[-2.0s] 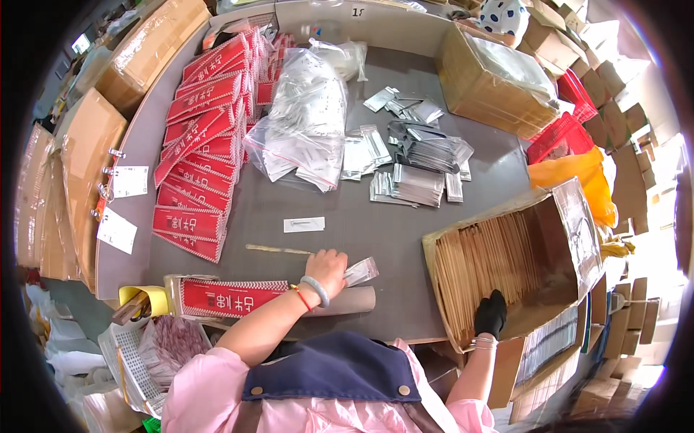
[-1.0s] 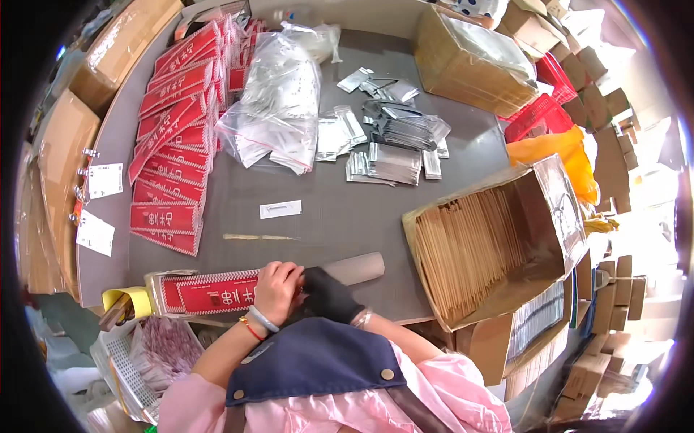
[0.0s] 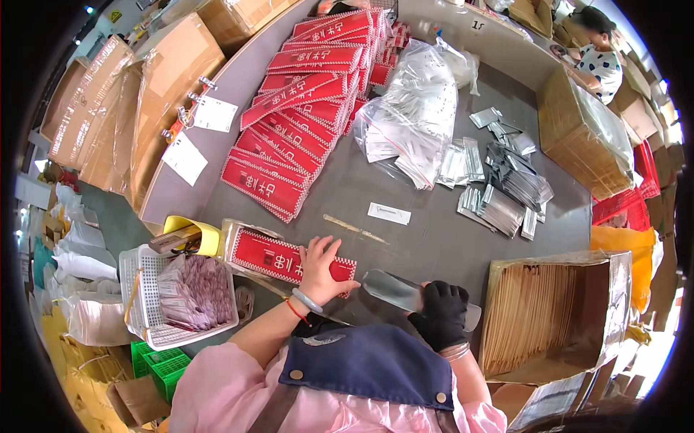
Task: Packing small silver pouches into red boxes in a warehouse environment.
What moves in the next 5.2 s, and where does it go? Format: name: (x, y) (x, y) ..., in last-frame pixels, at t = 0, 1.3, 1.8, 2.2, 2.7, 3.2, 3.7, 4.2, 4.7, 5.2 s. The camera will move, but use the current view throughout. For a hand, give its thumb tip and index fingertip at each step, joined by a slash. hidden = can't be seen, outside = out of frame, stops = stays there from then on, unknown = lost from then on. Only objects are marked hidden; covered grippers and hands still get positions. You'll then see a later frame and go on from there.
flat metal insertion guide: (412, 297) (399, 292) (399, 292) (399, 292) (399, 292) (399, 292) (410, 291) (420, 289) (382, 292) (390, 293)
red printed sleeve: (288, 261) (292, 262) (292, 262) (292, 262) (292, 262) (296, 265) (307, 268) (260, 183) stops
silver pouch: hidden (438, 197) (415, 243) (412, 250) (391, 290) (389, 290) hidden hidden hidden hidden
silver pouch: hidden (432, 226) (433, 267) stops
small white packet: (389, 213) (372, 229) (414, 209) (421, 235) (393, 292) hidden hidden hidden hidden hidden
left hand: (354, 285)/(336, 242) (365, 236)/(364, 229) (406, 237)/(413, 229) (403, 240)/(410, 226) (369, 297)/(380, 277) (355, 303)/(364, 272) (376, 299)/(389, 277) (354, 278)/(340, 237) (355, 284)/(337, 237) (403, 177)/(424, 156)
right hand: (409, 315)/(426, 287) (436, 233)/(434, 205) (477, 297)/(487, 278) (506, 338)/(514, 337) (516, 338)/(525, 330) (421, 306)/(418, 299) (385, 300)/(401, 279) (417, 309)/(436, 286) (378, 309)/(393, 282) (423, 296)/(440, 278)

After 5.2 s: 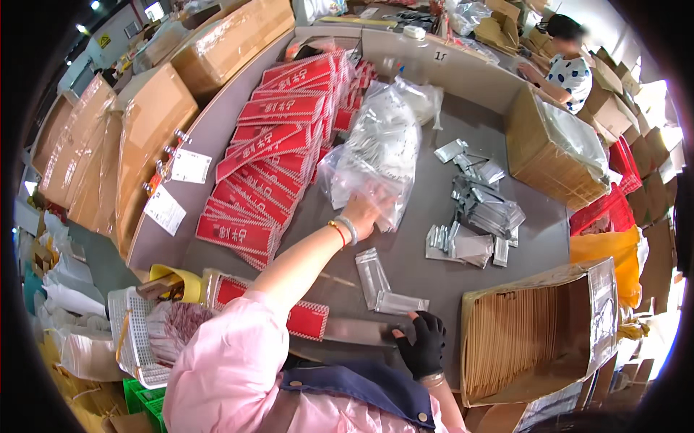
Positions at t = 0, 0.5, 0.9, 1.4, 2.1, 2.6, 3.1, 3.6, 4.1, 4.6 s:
flat metal insertion guide: (363, 332) (367, 331) (367, 331) (367, 331) (367, 331) (367, 331) (367, 331) (369, 331) (385, 332) (350, 327)
red printed sleeve: (271, 309) (271, 309) (271, 309) (271, 309) (271, 309) (268, 307) (281, 313) (276, 302) (238, 231) (238, 231)
pair of wooden chopsticks: hidden hidden hidden hidden hidden (448, 330) (374, 326) hidden hidden hidden
silver pouch: (402, 304) (402, 304) (402, 304) (402, 304) (377, 333) (370, 334) (370, 334) hidden hidden hidden
bunch of small white packets: (374, 208) (349, 232) (344, 263) (338, 267) stops
small white packet: hidden hidden hidden (377, 268) (373, 335) (364, 335) (364, 335) hidden hidden hidden
left hand: (371, 220)/(390, 198) (357, 242)/(371, 233) (336, 258)/(337, 236) (363, 270)/(357, 265) (356, 336)/(361, 322) (320, 343)/(329, 312) (338, 343)/(348, 315) (325, 330)/(336, 325) (329, 324)/(309, 286) (327, 314)/(317, 282)
right hand: (397, 333)/(411, 315) (413, 331)/(425, 315) (463, 339)/(478, 328) (502, 360)/(510, 355) (498, 358)/(503, 356) (481, 354)/(481, 348) (398, 331)/(399, 324) (371, 347)/(383, 320) (383, 348)/(398, 324) (345, 332)/(355, 306)

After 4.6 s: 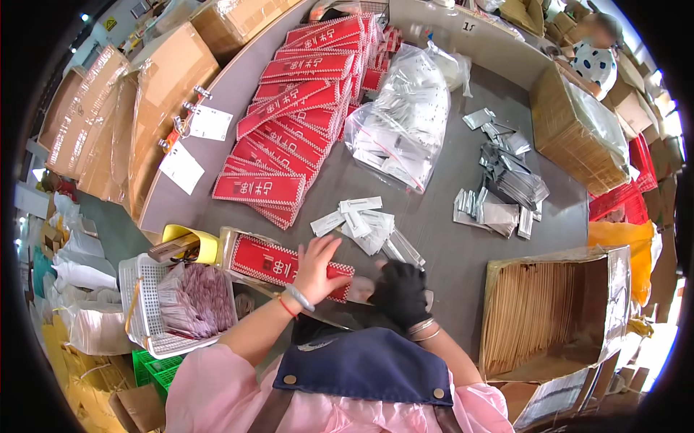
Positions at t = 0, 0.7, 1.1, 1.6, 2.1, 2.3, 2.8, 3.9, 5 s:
flat metal insertion guide: (371, 291) (389, 296) (389, 296) (389, 296) (389, 296) (389, 296) (397, 295) (381, 293) (392, 295)
red printed sleeve: (287, 267) (292, 268) (292, 268) (292, 268) (288, 266) (303, 273) (302, 270) (249, 210) (249, 210)
pair of wooden chopsticks: hidden hidden hidden (529, 294) (402, 299) (393, 290) hidden hidden hidden
silver pouch: (403, 250) (403, 250) (438, 265) (447, 268) (391, 295) (391, 295) hidden hidden hidden
small white packet: hidden (369, 193) (440, 260) (449, 264) (387, 297) (387, 297) hidden hidden hidden
left hand: (348, 277)/(339, 242) (361, 200)/(356, 195) (419, 268)/(424, 256) (427, 268)/(430, 257) (354, 304)/(359, 273) (366, 309)/(375, 276) (368, 293)/(373, 290) (353, 229)/(361, 205) (430, 256)/(427, 247)
right hand: (367, 296)/(378, 268) (496, 307)/(509, 297) (510, 336)/(519, 334) (524, 325)/(521, 326) (436, 311)/(433, 301) (423, 300)/(424, 289) (400, 310)/(414, 283) (407, 298)/(422, 273) (523, 336)/(529, 333)

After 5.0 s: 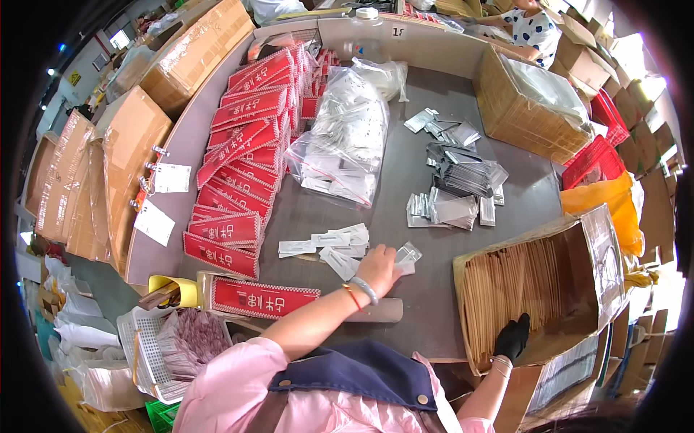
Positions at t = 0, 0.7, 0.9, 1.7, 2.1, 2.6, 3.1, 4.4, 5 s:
flat metal insertion guide: (374, 311) (374, 311) (374, 311) (390, 293) (379, 307) (357, 310) (362, 307) stops
red printed sleeve: (265, 300) (263, 300) (277, 303) (227, 233) stops
silver pouch: (403, 258) (360, 309) (360, 309) hidden hidden hidden hidden hidden hidden
bunch of silver pouches: (449, 211) (449, 211) (449, 211) (449, 211) (449, 211) (449, 211) (444, 209) (403, 242) (403, 242)
small white packet: (403, 268) (358, 311) (358, 311) hidden hidden hidden hidden hidden hidden
left hand: (395, 265)/(390, 257) (326, 324)/(324, 292) (338, 324)/(338, 292) (277, 264)/(277, 248) (326, 308)/(299, 274) (329, 308)/(302, 272) (336, 267)/(333, 245) (379, 276)/(385, 255) (385, 263)/(388, 256)
right hand: (515, 320)/(521, 316) (406, 315)/(402, 306) (393, 308)/(391, 299) (390, 316)/(403, 293) (381, 325)/(388, 297) (357, 327)/(363, 298) (442, 232)/(451, 203) (494, 323)/(506, 318) (513, 319)/(513, 320)

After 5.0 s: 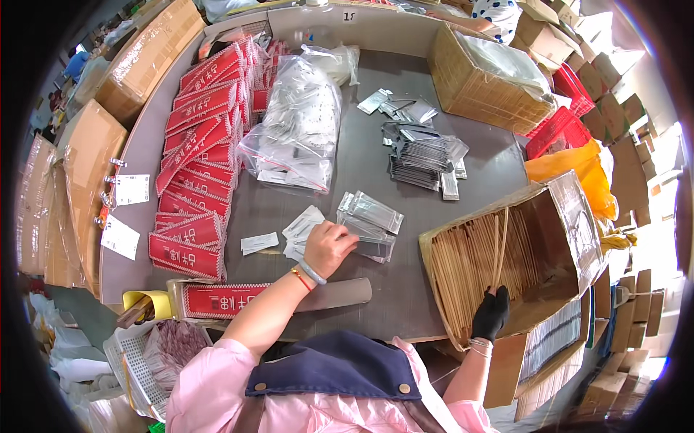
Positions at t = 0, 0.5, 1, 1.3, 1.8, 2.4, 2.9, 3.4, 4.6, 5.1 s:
flat metal insertion guide: (334, 294) (334, 294) (334, 294) (374, 282) (356, 284) (312, 300) (333, 298) stops
red printed sleeve: (236, 301) (236, 301) (248, 302) (253, 301) (179, 250) stops
red printed sleeve: hidden hidden hidden hidden (234, 302) (233, 298) (235, 300) (235, 300) (231, 301) (254, 300)
pair of wooden chopsticks: (500, 249) (352, 272) (345, 290) hidden hidden hidden hidden hidden hidden hidden
silver pouch: (369, 248) (344, 295) (343, 295) hidden hidden hidden hidden hidden hidden hidden
silver pouch: hidden hidden hidden hidden hidden hidden hidden (367, 241) (336, 297) hidden
small white packet: (259, 244) (259, 244) (259, 244) (259, 244) (259, 244) (259, 244) (283, 243) hidden hidden hidden
left hand: (352, 248)/(354, 241) (327, 305)/(328, 287) (316, 314)/(313, 283) (323, 302)/(330, 280) (274, 281)/(261, 258) (292, 294)/(267, 261) (283, 255)/(278, 242) (353, 250)/(355, 234) (301, 319)/(296, 286) (321, 304)/(324, 279)
right hand: (490, 292)/(491, 293) (393, 286)/(388, 276) (368, 291)/(366, 283) (336, 303)/(336, 278) (367, 302)/(373, 273) (316, 318)/(317, 287) (479, 294)/(490, 284) (488, 294)/(496, 289) (381, 301)/(371, 291) (329, 308)/(330, 284)

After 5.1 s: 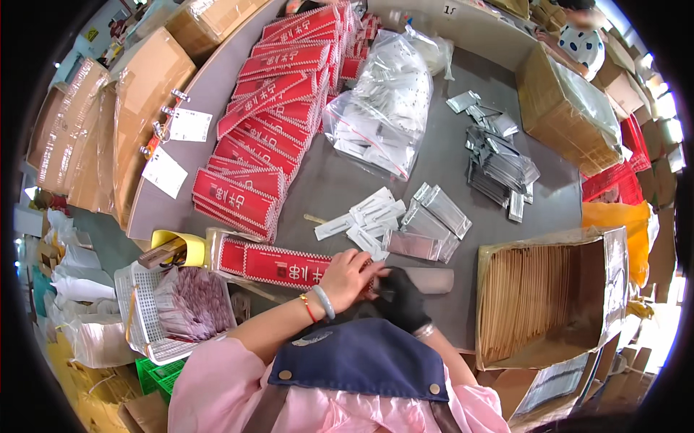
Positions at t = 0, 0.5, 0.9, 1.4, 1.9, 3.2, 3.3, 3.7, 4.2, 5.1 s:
flat metal insertion guide: (425, 280) (408, 279) (395, 292) (378, 288) (378, 288) (378, 288) (402, 283) (414, 281) (388, 292) (379, 288)
red printed sleeve: (298, 268) (238, 177) (238, 177) (238, 177) (238, 177) (238, 177) (238, 177) hidden hidden hidden
red printed sleeve: hidden (276, 266) (276, 264) (276, 267) (276, 267) (298, 268) (300, 269) (239, 180) stops
small white packet: hidden hidden hidden hidden hidden (370, 255) (370, 255) (370, 255) (370, 255) (430, 223)
left hand: (366, 289)/(377, 265) (316, 253)/(309, 223) (342, 282)/(319, 239) (362, 250)/(369, 235) (365, 257)/(361, 252) (368, 289)/(378, 266) (369, 287)/(380, 274) (312, 238)/(309, 216) (343, 284)/(318, 240) (411, 237)/(425, 217)
right hand: (373, 295)/(382, 271) (408, 301)/(426, 275) (391, 309)/(404, 280) (456, 292)/(470, 275) (516, 318)/(522, 313) (374, 292)/(380, 277) (383, 295)/(394, 273) (411, 301)/(430, 273) (382, 308)/(395, 280) (508, 322)/(515, 318)

